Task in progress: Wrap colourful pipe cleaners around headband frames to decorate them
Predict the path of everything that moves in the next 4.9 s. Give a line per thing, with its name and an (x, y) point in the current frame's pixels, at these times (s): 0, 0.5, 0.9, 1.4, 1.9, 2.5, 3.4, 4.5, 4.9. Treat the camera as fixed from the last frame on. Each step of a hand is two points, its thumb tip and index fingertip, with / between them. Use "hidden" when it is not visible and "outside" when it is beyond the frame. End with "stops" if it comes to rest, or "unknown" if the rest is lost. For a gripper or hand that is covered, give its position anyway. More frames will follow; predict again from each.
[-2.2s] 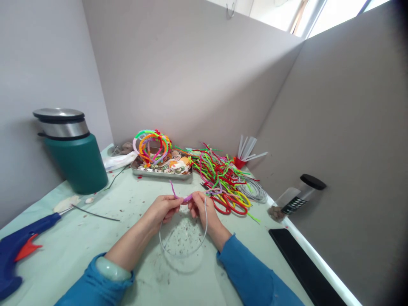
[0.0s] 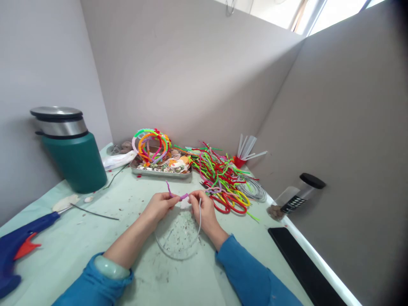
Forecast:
thin grey headband frame: (176, 259) (176, 261) (169, 256) (158, 269) (176, 265) (177, 263) (181, 263) stops
purple pipe cleaner: (181, 197) (181, 198) (181, 199) (183, 205) (181, 200) (181, 197) (185, 200) (187, 204) (184, 199)
left hand: (184, 196)/(181, 200) (185, 196)/(181, 200) (183, 198)/(182, 201) (184, 205)/(182, 209) (185, 195)/(181, 205) (181, 196)/(180, 198) (183, 200)/(189, 199) (184, 204)/(187, 201) (185, 199)/(184, 208)
right hand: (191, 197)/(189, 198) (190, 198)/(190, 202) (190, 196)/(188, 195) (191, 202)/(189, 202) (188, 198)/(187, 200) (184, 200)/(184, 205) (189, 195)/(188, 203) stops

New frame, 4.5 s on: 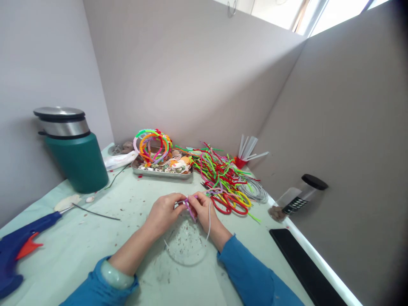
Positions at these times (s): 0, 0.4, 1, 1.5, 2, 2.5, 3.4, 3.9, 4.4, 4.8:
thin grey headband frame: (184, 265) (184, 267) (183, 268) (185, 262) (185, 263) (186, 267) (186, 263) (186, 264) (181, 267) (174, 267)
purple pipe cleaner: (188, 205) (185, 200) (185, 203) (188, 196) (188, 199) (186, 205) (187, 200) (186, 200) (184, 202) (188, 204)
left hand: (186, 205)/(188, 202) (186, 200)/(186, 208) (188, 198)/(182, 208) (183, 199)/(189, 195) (184, 200)/(189, 200) (189, 200)/(189, 195) (186, 202)/(188, 204) (189, 197)/(185, 210) (185, 198)/(182, 205) (183, 199)/(179, 208)

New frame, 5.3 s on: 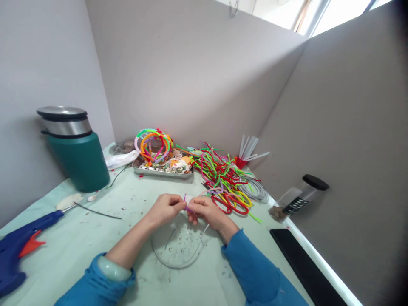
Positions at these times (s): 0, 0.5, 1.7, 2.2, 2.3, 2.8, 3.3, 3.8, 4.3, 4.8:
thin grey headband frame: (175, 268) (176, 250) (175, 257) (175, 257) (175, 257) (175, 255) (175, 259) (175, 257) (175, 248) (175, 249)
purple pipe cleaner: (187, 207) (190, 200) (185, 204) (185, 204) (186, 204) (187, 203) (186, 202) stops
left hand: (187, 202)/(183, 211) (183, 199)/(190, 196) (186, 203)/(188, 203) (183, 205)/(187, 204) (183, 205)/(187, 205) (183, 204)/(188, 202) (185, 201)/(187, 207) (184, 196)/(182, 202) (183, 199)/(190, 197) (184, 200)/(190, 198)
right hand: (189, 205)/(189, 213) (191, 198)/(191, 206) stops

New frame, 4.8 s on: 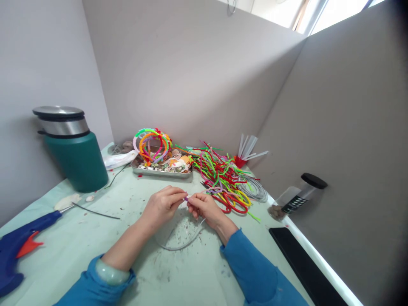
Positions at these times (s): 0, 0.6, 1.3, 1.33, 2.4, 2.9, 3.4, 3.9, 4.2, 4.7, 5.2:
thin grey headband frame: (174, 249) (174, 254) (174, 256) (174, 256) (174, 253) (171, 268) (173, 246) (173, 247) (172, 251) (172, 259) (174, 262)
purple pipe cleaner: (187, 199) (185, 201) (185, 202) (185, 202) (185, 201) (181, 208) (188, 198) (186, 198) (184, 199) (184, 202) (184, 203)
left hand: (183, 199)/(189, 197) (182, 201)/(187, 202) (186, 199)/(183, 210) (186, 199)/(183, 210) (182, 202)/(185, 202) (182, 206)/(179, 209) (180, 197)/(185, 196) (181, 199)/(186, 198) (181, 199)/(183, 200) (181, 200)/(184, 203) (183, 201)/(184, 205)
right hand: (189, 199)/(190, 206) (189, 201)/(189, 208) (188, 201)/(190, 208) (188, 201)/(189, 208) (188, 200)/(189, 208) (185, 208)/(186, 213) (191, 197)/(190, 204) (190, 198)/(190, 206) (188, 200)/(189, 208) stops

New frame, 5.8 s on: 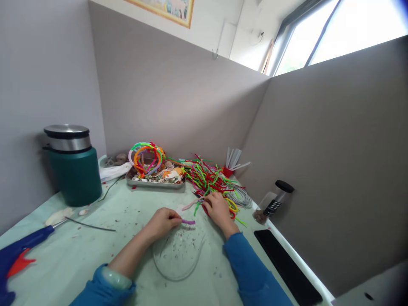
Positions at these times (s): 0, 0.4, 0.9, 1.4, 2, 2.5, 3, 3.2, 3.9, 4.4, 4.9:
thin grey headband frame: (173, 280) (173, 281) (173, 282) (174, 271) stops
light pink pipe cleaner: (193, 204) (189, 206) (183, 208) (181, 209) (175, 198) (168, 193) (152, 190) (153, 189) (151, 194) (155, 186) (156, 185)
left hand: (182, 220)/(181, 225) (181, 222)/(180, 229) (183, 222)/(185, 225) (180, 203)/(179, 216) (157, 190)/(158, 200) (179, 200)/(177, 197) (166, 192)/(166, 194) (169, 193)/(169, 195) (175, 197)/(174, 206) (177, 200)/(177, 206) (178, 201)/(177, 208)
right hand: (205, 200)/(205, 201) (200, 203)/(198, 199) (189, 205)/(188, 206) (185, 208)/(184, 210) (195, 202)/(195, 205) (192, 205)/(191, 206) (195, 202)/(193, 199) (188, 206)/(185, 204) (184, 207)/(185, 212) (183, 208)/(184, 209) (183, 209)/(184, 213)

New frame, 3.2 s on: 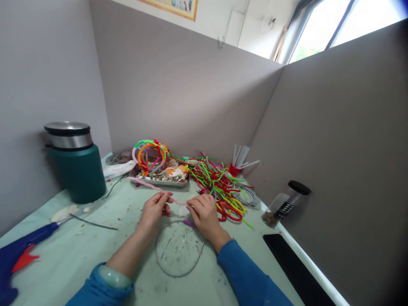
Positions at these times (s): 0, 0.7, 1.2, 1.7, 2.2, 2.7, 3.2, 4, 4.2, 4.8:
light pink pipe cleaner: (155, 188) (153, 193) (157, 185) (158, 184) (159, 183) (156, 186) (161, 185) (155, 188) (155, 188) (164, 183)
left hand: (171, 193)/(172, 194) (177, 196)/(177, 206) (180, 200)/(179, 206) (181, 201)/(180, 208) (180, 201)/(179, 205) (179, 199)/(178, 202) (182, 202)/(179, 207) (180, 200)/(178, 205) (180, 200)/(179, 204) (176, 196)/(174, 197)
right hand: (191, 206)/(188, 204) (187, 207)/(188, 212) (186, 208)/(187, 210) (186, 209)/(187, 214) (189, 207)/(190, 211) (189, 205)/(189, 206) (185, 208)/(187, 215) (187, 207)/(188, 212) (187, 206)/(188, 205) (184, 209)/(186, 217)

